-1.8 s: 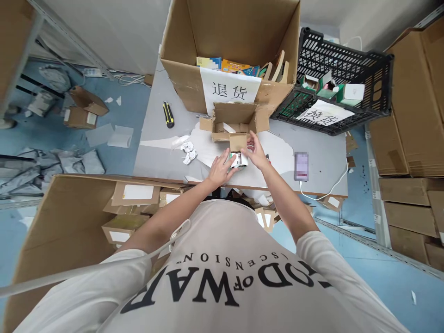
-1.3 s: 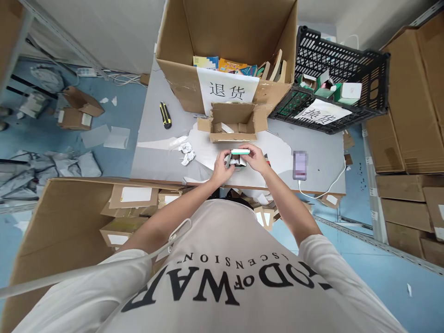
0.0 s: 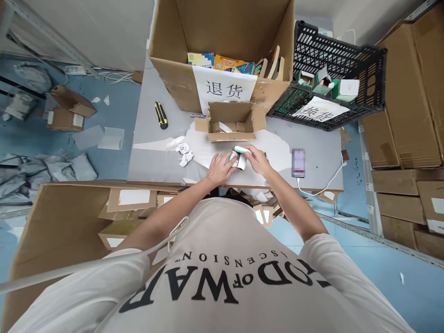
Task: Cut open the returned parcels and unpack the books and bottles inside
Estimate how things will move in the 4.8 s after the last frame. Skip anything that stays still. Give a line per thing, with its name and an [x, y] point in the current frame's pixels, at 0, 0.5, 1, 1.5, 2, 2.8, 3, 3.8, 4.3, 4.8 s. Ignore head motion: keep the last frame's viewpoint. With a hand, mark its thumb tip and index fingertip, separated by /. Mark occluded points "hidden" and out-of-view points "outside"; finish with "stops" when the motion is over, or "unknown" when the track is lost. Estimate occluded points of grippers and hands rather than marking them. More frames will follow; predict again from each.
small green and white product box: [238, 158] [234, 158] [235, 161] [283, 129] [331, 31] [305, 70] stops
opened cardboard parcel with loose flaps: [231, 122] [231, 122] [231, 122] [231, 122] [231, 122] [231, 122] [229, 123] [232, 162] [235, 159] [231, 153]
left hand: [235, 168]/[237, 160] [233, 169]/[233, 153] [231, 168]/[230, 153] [232, 164]/[231, 147] [217, 181]/[218, 173] [211, 147]/[201, 139] [216, 145]/[209, 139] [216, 183]/[212, 167] [216, 165]/[210, 159] [216, 155]/[208, 153]
right hand: [245, 154]/[239, 149] [239, 166]/[233, 160] [235, 175]/[231, 164] [289, 139]/[291, 125] [337, 23]/[345, 18] [299, 104]/[305, 94] [255, 141]/[257, 133] [254, 179]/[252, 172] [256, 164]/[256, 169] [260, 159]/[260, 160]

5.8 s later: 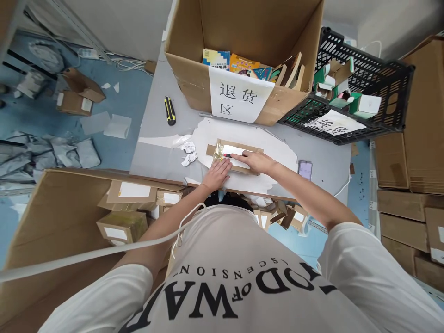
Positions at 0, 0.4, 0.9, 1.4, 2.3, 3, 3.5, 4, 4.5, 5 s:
opened cardboard parcel with loose flaps: [237, 157] [239, 159] [239, 158] [239, 159] [242, 162] [294, 259] [280, 243] hidden hidden hidden
red and black utility knife: [239, 157] [277, 168] [288, 168] [276, 172] [278, 177] stops
crumpled white paper: [189, 153] [189, 153] [189, 153] [184, 147] [214, 154] [288, 227] [275, 236] hidden hidden hidden
left hand: [229, 176]/[233, 165] [225, 172]/[233, 163] [227, 173]/[234, 162] [205, 167]/[191, 145] [219, 152]/[223, 152] [297, 235]/[293, 232] unknown
right hand: [250, 162]/[232, 156] [284, 173]/[268, 165] [292, 178]/[293, 166] [273, 179]/[281, 169] [270, 169]/[258, 164] [302, 287]/[298, 275] [310, 263]/[308, 252] [263, 179]/[262, 167] [163, 205]/[161, 187] [144, 195]/[151, 189]

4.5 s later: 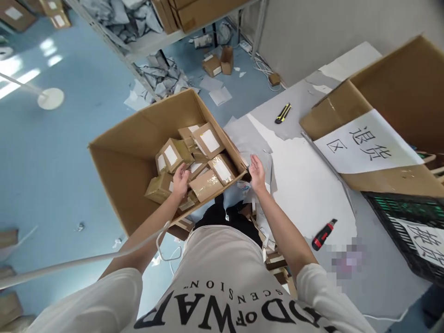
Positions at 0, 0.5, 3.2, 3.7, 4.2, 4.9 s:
taped cardboard parcel with white labels: [206, 185] [206, 185] [202, 180] [183, 169] [181, 170] [283, 186]
left hand: [188, 170]/[186, 162] [183, 134]/[185, 131] [180, 181]/[189, 180] [146, 178]/[164, 172] [143, 173]/[159, 168] [267, 164]/[268, 163]
right hand: [252, 167]/[253, 155] [223, 150]/[224, 150] [211, 162]/[208, 170] [200, 153]/[200, 151] [211, 159]/[205, 150] [319, 211]/[319, 197]

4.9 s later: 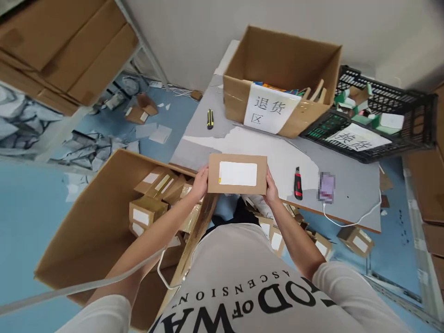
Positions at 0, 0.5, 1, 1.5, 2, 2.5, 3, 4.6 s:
taped cardboard parcel with white labels: [237, 174] [267, 167] [265, 167] [265, 169] [264, 168] [261, 163] [260, 165] [258, 166]
left hand: [209, 169]/[213, 166] [246, 153]/[252, 156] [245, 160]/[247, 161] [246, 177]/[248, 170] [247, 160]/[243, 166] [248, 155]/[241, 164] unknown
right hand: [267, 174]/[264, 163] [294, 170]/[286, 164] unknown

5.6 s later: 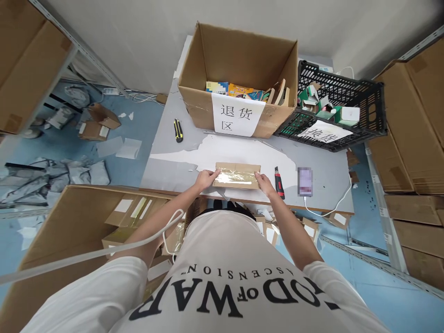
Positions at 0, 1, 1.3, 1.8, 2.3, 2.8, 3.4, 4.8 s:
left hand: [220, 172]/[214, 182] [218, 171]/[215, 181] [216, 171]/[215, 180] [221, 187]/[219, 185] [220, 173]/[216, 183] [216, 172]/[215, 174] [229, 191]/[238, 184] [227, 189]/[238, 183]
right hand: [256, 173]/[255, 179] [255, 178]/[254, 183] [256, 179]/[253, 182] [249, 191]/[252, 180] [258, 177]/[258, 183] [273, 178]/[274, 178] unknown

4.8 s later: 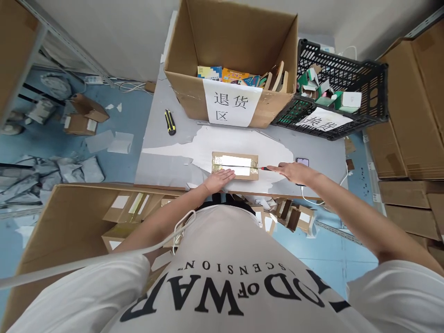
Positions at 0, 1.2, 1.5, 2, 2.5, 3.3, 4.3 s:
red and black utility knife: [273, 168] [270, 178] [274, 186] [287, 183] [264, 175] [258, 141] [263, 181]
left hand: [225, 182]/[235, 176] [235, 180]/[233, 154] [234, 179]/[232, 155] [234, 175]/[230, 152] [216, 153]/[216, 152] [226, 187]/[225, 183] [231, 143]/[229, 144]
right hand: [283, 173]/[268, 168] [271, 183]/[270, 173] [276, 191]/[271, 179] [287, 190]/[285, 181] [264, 176]/[264, 176] [258, 144]/[259, 143] [265, 182]/[263, 180]

